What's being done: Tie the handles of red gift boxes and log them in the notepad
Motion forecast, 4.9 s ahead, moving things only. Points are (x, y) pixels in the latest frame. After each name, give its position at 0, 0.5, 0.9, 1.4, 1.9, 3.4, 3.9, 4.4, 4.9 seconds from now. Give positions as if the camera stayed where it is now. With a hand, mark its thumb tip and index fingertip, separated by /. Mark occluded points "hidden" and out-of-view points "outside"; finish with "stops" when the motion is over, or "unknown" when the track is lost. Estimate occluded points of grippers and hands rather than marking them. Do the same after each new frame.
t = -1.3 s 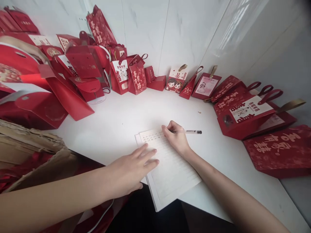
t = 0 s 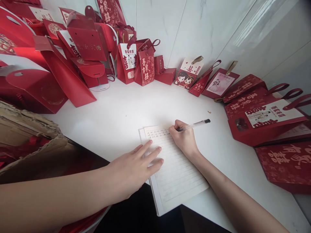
black and clear pen: (194, 125) (213, 134) (205, 140) (198, 143) stops
red windowed gift box with white card: (127, 63) (127, 63) (127, 63) (127, 63) (127, 63) (119, 124) (127, 132) (128, 134) (128, 134)
left hand: (138, 186)/(160, 163) (139, 185)/(160, 163) (144, 174)/(160, 161) (130, 119)/(134, 110) (111, 77)/(110, 70) (84, 106)/(84, 112) (104, 110)/(98, 115) (114, 106)/(129, 95) (115, 108)/(130, 87)
right hand: (173, 129)/(180, 134) (184, 116)/(186, 121) (195, 124)/(186, 120) (203, 120)/(202, 115) (198, 122)/(192, 121) (195, 117)/(190, 116) (122, 90)/(128, 103) (131, 100)/(131, 111) (130, 108)/(123, 109)

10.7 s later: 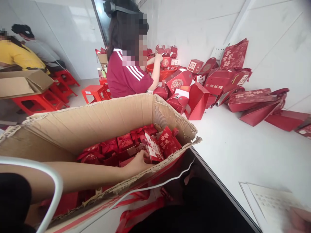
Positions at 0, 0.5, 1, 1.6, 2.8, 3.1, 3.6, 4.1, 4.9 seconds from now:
lined white notepad: hidden outside (268, 227) outside outside stops

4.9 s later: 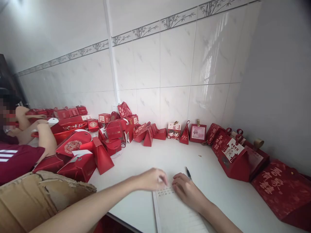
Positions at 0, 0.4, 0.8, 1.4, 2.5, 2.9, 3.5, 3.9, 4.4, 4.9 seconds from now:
red floral gift box with gold characters: (148, 137) (148, 137) (151, 135) (161, 168) (156, 187) (156, 187) (156, 187) (156, 188) stops
left hand: (162, 185)/(167, 184) (151, 130)/(146, 128) (151, 130)/(148, 129) (150, 155)/(149, 157) (151, 168)/(159, 165) (152, 167)/(157, 164) (152, 169)/(158, 161) stops
right hand: (177, 184)/(173, 187) (177, 182)/(174, 185) (178, 179)/(173, 184) (187, 171)/(183, 173) (160, 165)/(160, 167) (161, 170)/(159, 172) (161, 169)/(156, 171) (161, 170)/(156, 170) (161, 169)/(159, 170) (161, 172)/(157, 172)

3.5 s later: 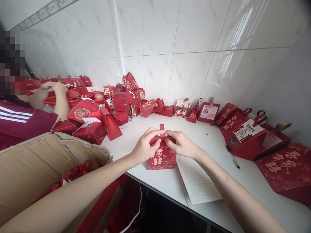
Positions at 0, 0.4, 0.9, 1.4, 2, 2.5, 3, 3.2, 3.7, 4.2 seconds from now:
red floral gift box with gold characters: (162, 155) (162, 155) (162, 155) (161, 157) (162, 157) (161, 157) (162, 156) (161, 153) (124, 143) (108, 156)
left hand: (159, 139)/(166, 133) (158, 139)/(165, 133) (158, 139)/(165, 133) (159, 141)/(165, 134) (159, 140)/(164, 134) (159, 140)/(163, 134) (158, 143)/(159, 129) (154, 150)/(156, 140) (105, 136)/(107, 140) (88, 152)/(91, 156)
right hand: (168, 140)/(163, 141) (168, 140)/(163, 140) (168, 140)/(165, 141) (168, 143)/(164, 142) (167, 140)/(165, 142) (167, 140)/(165, 142) (168, 141)/(164, 142) (169, 135)/(165, 135) (168, 162)/(180, 166) (162, 215)/(161, 222)

